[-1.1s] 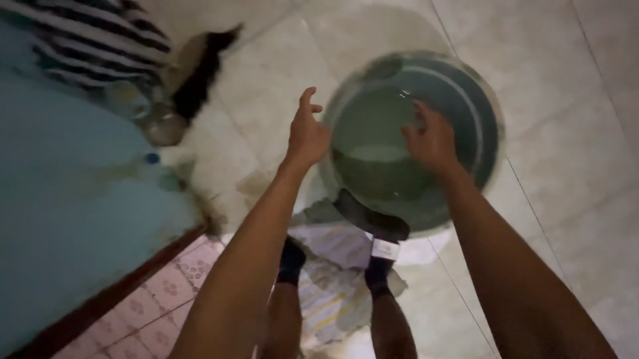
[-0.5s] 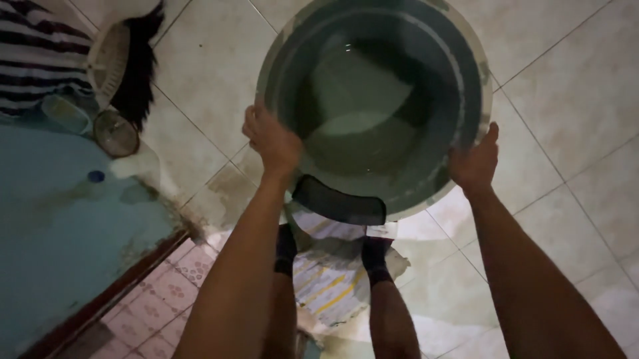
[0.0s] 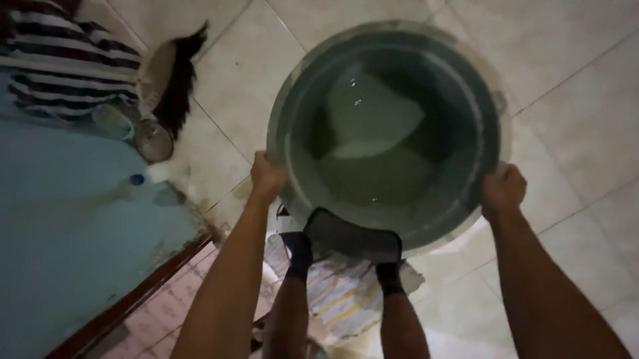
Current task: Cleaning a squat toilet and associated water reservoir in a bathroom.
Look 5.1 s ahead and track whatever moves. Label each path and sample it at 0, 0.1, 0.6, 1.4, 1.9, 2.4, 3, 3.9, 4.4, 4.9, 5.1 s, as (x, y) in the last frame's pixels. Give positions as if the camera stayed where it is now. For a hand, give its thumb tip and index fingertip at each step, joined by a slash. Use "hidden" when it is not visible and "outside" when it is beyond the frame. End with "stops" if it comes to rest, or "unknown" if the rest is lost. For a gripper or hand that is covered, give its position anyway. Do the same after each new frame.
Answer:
large grey-green plastic bucket: (387, 138) (382, 143) (336, 258) outside outside outside outside outside outside outside outside
dark grey and olive cloth: (352, 237) (354, 248) outside outside outside outside outside outside outside outside outside
left hand: (290, 165)/(270, 154) (276, 176)/(261, 165) (212, 327)/(192, 298) outside outside outside outside outside outside outside outside
right hand: (485, 174)/(490, 168) (491, 166)/(496, 156) (563, 159)/(561, 138) outside outside outside outside outside outside outside outside

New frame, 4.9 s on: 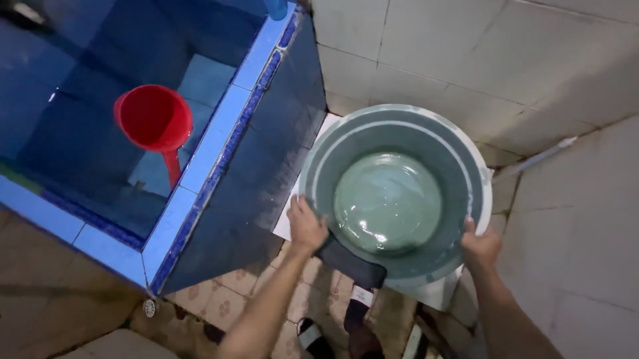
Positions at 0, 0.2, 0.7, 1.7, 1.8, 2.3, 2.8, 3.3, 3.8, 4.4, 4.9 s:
dark grey and olive cloth: (351, 263) (343, 240) (331, 246) (374, 226) (374, 233) (388, 224) (398, 236) (504, 279) (506, 273) (477, 240) (444, 243)
left hand: (326, 219)/(304, 194) (332, 236)/(314, 222) (321, 240)/(310, 243) (354, 243)/(345, 222) (347, 231)/(340, 214) (348, 200)/(344, 198) (357, 228)/(350, 218) (410, 258)/(413, 239) (494, 254)/(534, 237) (501, 218)/(509, 217) (457, 214)/(457, 199)
right hand: (468, 218)/(476, 227) (458, 228)/(465, 240) (437, 256)/(442, 261) (401, 225)/(407, 217) (413, 219)/(420, 209) (434, 205)/(443, 196) (447, 220)/(450, 221) (536, 283)/(542, 277) (529, 264)/(540, 259) (464, 254)/(477, 240) (466, 254)/(469, 251)

